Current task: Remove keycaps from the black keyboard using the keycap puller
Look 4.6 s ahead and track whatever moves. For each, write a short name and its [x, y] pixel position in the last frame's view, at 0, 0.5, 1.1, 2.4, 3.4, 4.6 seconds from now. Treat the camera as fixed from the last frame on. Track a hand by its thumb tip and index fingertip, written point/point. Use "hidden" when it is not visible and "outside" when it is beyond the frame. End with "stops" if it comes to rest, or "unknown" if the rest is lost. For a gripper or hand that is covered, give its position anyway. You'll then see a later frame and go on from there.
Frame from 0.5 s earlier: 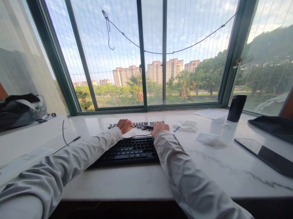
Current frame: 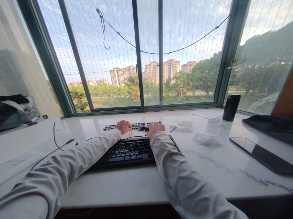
black keycap puller: [145, 129] [145, 129] [143, 124] [134, 132] [124, 132] [130, 133]
left hand: [132, 128]/[132, 128] [131, 128]/[131, 126] [126, 143]/[126, 143] [124, 149]/[127, 147] [124, 150]/[125, 148] [122, 136]/[126, 137]
right hand: [150, 132]/[150, 129] [149, 132]/[150, 129] [144, 127]/[147, 128] [127, 125]/[132, 136] [113, 135]/[123, 144] [123, 136]/[128, 138]

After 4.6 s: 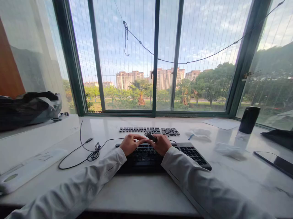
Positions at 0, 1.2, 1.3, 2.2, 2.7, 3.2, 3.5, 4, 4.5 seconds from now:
black keycap puller: [152, 137] [161, 132] [160, 131] [160, 133] [160, 133] [160, 130] [158, 132] [156, 135] [154, 136]
black keycap: [147, 140] [138, 132] hidden hidden hidden hidden hidden hidden hidden
left hand: [147, 140]/[148, 141] [139, 133]/[138, 133] [140, 132]/[140, 132] [146, 133]/[145, 133] [148, 131]/[146, 131] [146, 149]/[144, 148] [146, 154]/[145, 152] stops
right hand: [146, 140]/[149, 142] [165, 135]/[166, 134] [165, 135]/[165, 134] [166, 136]/[165, 135] [164, 135]/[164, 135] [155, 129]/[157, 138] [154, 125]/[155, 138] [150, 128]/[153, 141] [148, 129]/[150, 141]

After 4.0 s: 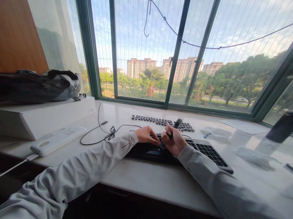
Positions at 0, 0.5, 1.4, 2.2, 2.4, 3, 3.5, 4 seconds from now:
black keycap puller: [174, 128] [172, 128] [171, 130] [168, 125] [168, 126] [166, 126] [168, 126] [171, 126]
black keycap: hidden hidden hidden [159, 129] [159, 129] [159, 131] [149, 123] hidden
left hand: [161, 145]/[160, 142] [161, 144]/[159, 143] [159, 145]/[158, 144] [161, 128]/[161, 128] [160, 129]/[161, 128] [158, 133]/[160, 132] [150, 123]/[148, 123] [156, 122]/[154, 122]
right hand: [169, 119]/[171, 133] [165, 120]/[167, 133] [159, 128]/[163, 141] [161, 129]/[160, 131] [159, 130]/[160, 132] [160, 131]/[159, 133] [174, 131]/[173, 130] [178, 131]/[177, 130]

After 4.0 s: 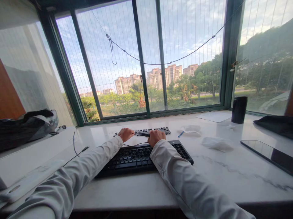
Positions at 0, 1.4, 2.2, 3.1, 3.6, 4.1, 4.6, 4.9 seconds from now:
black keycap puller: [145, 134] [143, 131] [137, 138] [129, 138] [126, 138] [128, 139] [123, 143] [122, 146]
left hand: [134, 134]/[134, 135] [129, 146]/[128, 146] [128, 157]/[131, 155] [128, 156]/[129, 156] [129, 158]/[128, 157] [129, 157]/[129, 157] [128, 158]/[128, 156] [128, 157]/[126, 157]
right hand: [150, 138]/[151, 137] [140, 132]/[143, 132] [133, 131]/[135, 142] [122, 134]/[127, 146] [117, 141]/[125, 149] [118, 143]/[124, 151] [113, 146]/[121, 154] [111, 152]/[121, 157]

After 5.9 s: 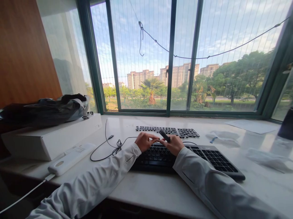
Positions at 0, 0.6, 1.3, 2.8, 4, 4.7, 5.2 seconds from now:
black keycap puller: [165, 136] [163, 136] [171, 134] [176, 127] [168, 136] [164, 135] [166, 133]
left hand: [159, 140]/[159, 138] [157, 138]/[157, 137] [154, 132]/[155, 131] [159, 138]/[156, 143] [157, 155]/[158, 152] [157, 155]/[156, 154] [157, 148]/[155, 148]
right hand: [160, 140]/[161, 142] [164, 139]/[165, 141] [177, 139]/[177, 137] [174, 128]/[174, 132] [161, 131]/[165, 142] [155, 133]/[161, 145] [156, 132]/[161, 144]

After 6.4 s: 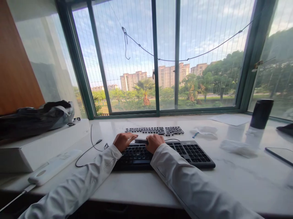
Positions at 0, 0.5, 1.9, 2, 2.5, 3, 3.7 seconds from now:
black keycap puller: [141, 142] [145, 146] [148, 132] [151, 130] [146, 134] [140, 135] [138, 137]
left hand: [136, 137]/[138, 136] [139, 132]/[139, 131] [137, 154]/[140, 151] [137, 155]/[140, 152] [136, 154]/[139, 152] [137, 154]/[137, 153] [137, 154]/[136, 153]
right hand: [147, 144]/[148, 143] [145, 148]/[146, 145] [140, 131]/[145, 142] [143, 126]/[147, 138] [139, 129]/[143, 140] [132, 136]/[139, 146] [128, 138]/[135, 149]

